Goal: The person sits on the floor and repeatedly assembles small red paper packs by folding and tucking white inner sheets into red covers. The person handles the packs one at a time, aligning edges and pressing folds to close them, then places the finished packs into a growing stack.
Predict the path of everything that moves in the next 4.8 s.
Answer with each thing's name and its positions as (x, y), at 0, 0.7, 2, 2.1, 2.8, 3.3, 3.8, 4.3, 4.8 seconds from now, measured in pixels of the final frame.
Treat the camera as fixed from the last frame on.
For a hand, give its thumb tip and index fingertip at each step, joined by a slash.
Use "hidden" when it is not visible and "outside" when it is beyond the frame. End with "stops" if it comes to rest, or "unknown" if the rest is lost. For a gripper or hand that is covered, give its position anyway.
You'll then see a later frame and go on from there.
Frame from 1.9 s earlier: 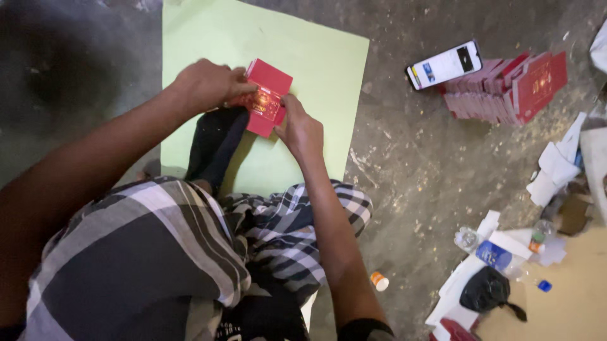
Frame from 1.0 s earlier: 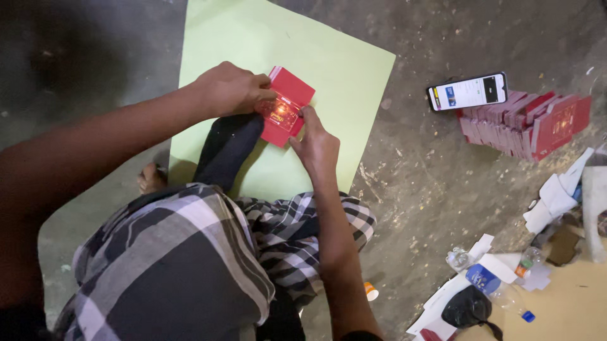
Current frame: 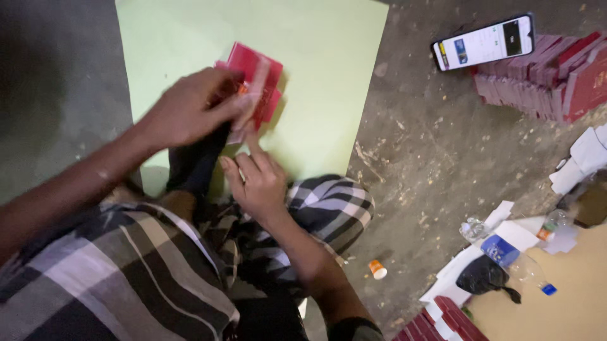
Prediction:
left hand: (246, 106)/(237, 90) (237, 121)/(240, 105) (231, 127)/(245, 104) (231, 126)/(245, 104) (231, 128)/(244, 105) (229, 110)/(230, 87) (230, 107)/(226, 70) (206, 87)/(202, 53) (219, 94)/(220, 67)
right hand: (233, 155)/(242, 154) (257, 133)/(252, 148) (244, 135)/(248, 152) (243, 135)/(248, 151) (243, 135)/(248, 152) (234, 140)/(242, 141) (239, 140)/(247, 144) (236, 144)/(232, 139) (238, 141)/(246, 143)

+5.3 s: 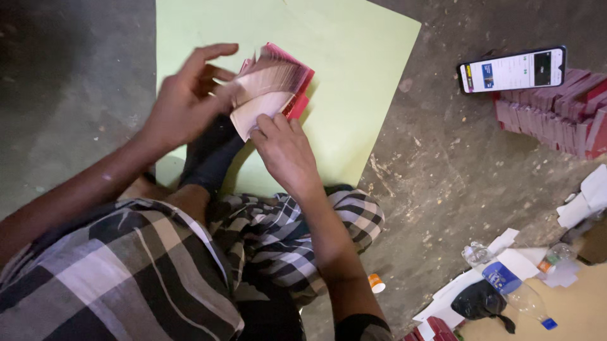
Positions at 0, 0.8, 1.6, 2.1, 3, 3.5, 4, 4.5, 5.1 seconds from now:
left hand: (237, 88)/(231, 44) (236, 92)/(225, 40) (241, 86)/(248, 62) (244, 86)/(251, 60) (241, 89)/(235, 37) (244, 87)/(239, 37) (250, 98)/(238, 41) (240, 95)/(232, 42) (240, 91)/(230, 36)

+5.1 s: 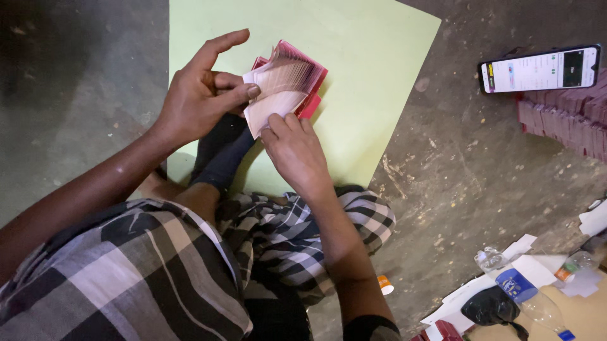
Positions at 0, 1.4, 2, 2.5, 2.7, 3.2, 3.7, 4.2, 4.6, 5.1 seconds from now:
left hand: (251, 90)/(242, 34) (260, 82)/(269, 57) (264, 79)/(273, 57) (266, 77)/(277, 51) (266, 79)/(278, 53) (270, 76)/(281, 52) (271, 75)/(279, 52) (280, 75)/(288, 52) stops

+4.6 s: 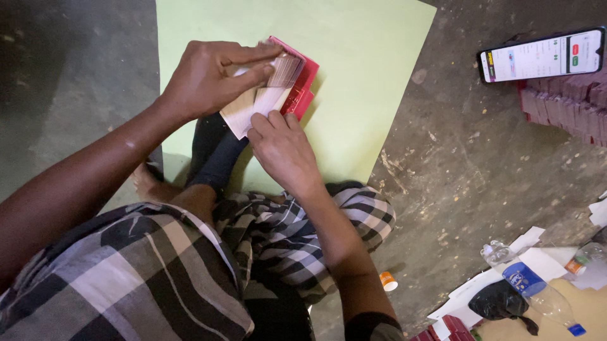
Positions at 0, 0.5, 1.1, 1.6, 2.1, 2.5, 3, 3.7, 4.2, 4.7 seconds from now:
thick stack of red box blanks: (276, 84) (276, 85) (278, 85) (288, 91) (289, 89) (283, 87) stops
thin stack of red box blanks: hidden hidden hidden (253, 88) (245, 81) (239, 91) stops
left hand: (270, 69)/(275, 49) (272, 71)/(276, 48) (277, 74)/(279, 49) (259, 93)/(272, 81) (279, 109)/(292, 79) (256, 76)/(253, 33) (250, 87)/(244, 31) (256, 77)/(264, 49) (259, 75)/(269, 50) (265, 73)/(271, 48)
right hand: (257, 145)/(259, 142) (256, 144)/(258, 141) (255, 144)/(256, 141) (276, 139)/(282, 144) (271, 140)/(276, 143) (269, 143)/(267, 138) stops

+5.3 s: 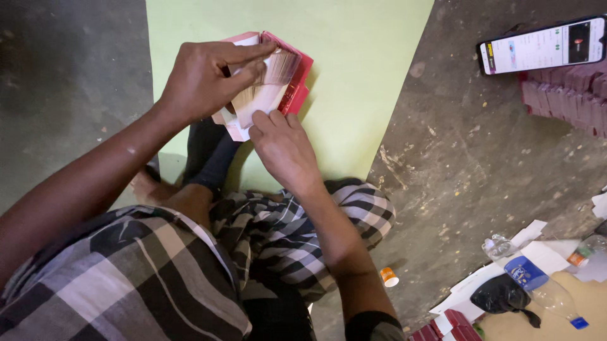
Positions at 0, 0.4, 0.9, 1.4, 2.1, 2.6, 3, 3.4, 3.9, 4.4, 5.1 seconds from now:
thin stack of red box blanks: (233, 83) (233, 82) (234, 83) (234, 83) (252, 90) (287, 96) (275, 106) (223, 134) (224, 136) (228, 136) (222, 134)
left hand: (262, 69)/(269, 44) (267, 67)/(272, 41) (272, 68)/(271, 47) (274, 69)/(273, 45) (271, 93)/(273, 57) (251, 97)/(260, 73) (232, 114)/(237, 88) (191, 142)/(201, 108) (173, 162)/(226, 119) (181, 165)/(218, 125) (182, 168)/(219, 116)
right hand: (258, 142)/(258, 138) (257, 142)/(257, 138) (257, 142)/(257, 138) (259, 144)/(257, 139) (309, 95)/(289, 86) (292, 114)/(304, 88) (283, 127)/(286, 114) (246, 170)/(250, 138) stops

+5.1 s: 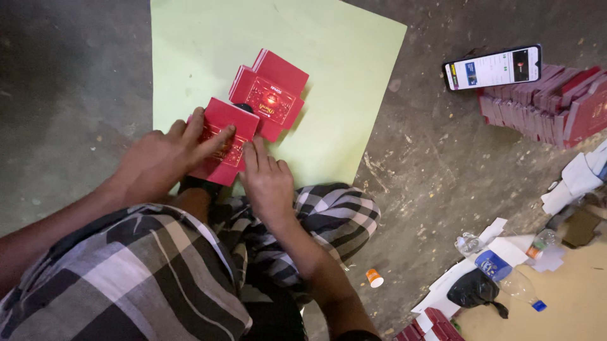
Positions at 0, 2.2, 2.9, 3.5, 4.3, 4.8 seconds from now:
thin stack of red box blanks: (222, 142) outside (226, 9) stops
left hand: (185, 175)/(223, 125) outside (233, 97)/(251, 82) (239, 93)/(265, 82) (266, 112)/(256, 106) (254, 130)/(269, 112)
right hand: (244, 176)/(251, 145) outside (292, 131)/(303, 99) (286, 131)/(297, 101) (281, 136)/(268, 138) (270, 136)/(272, 149)

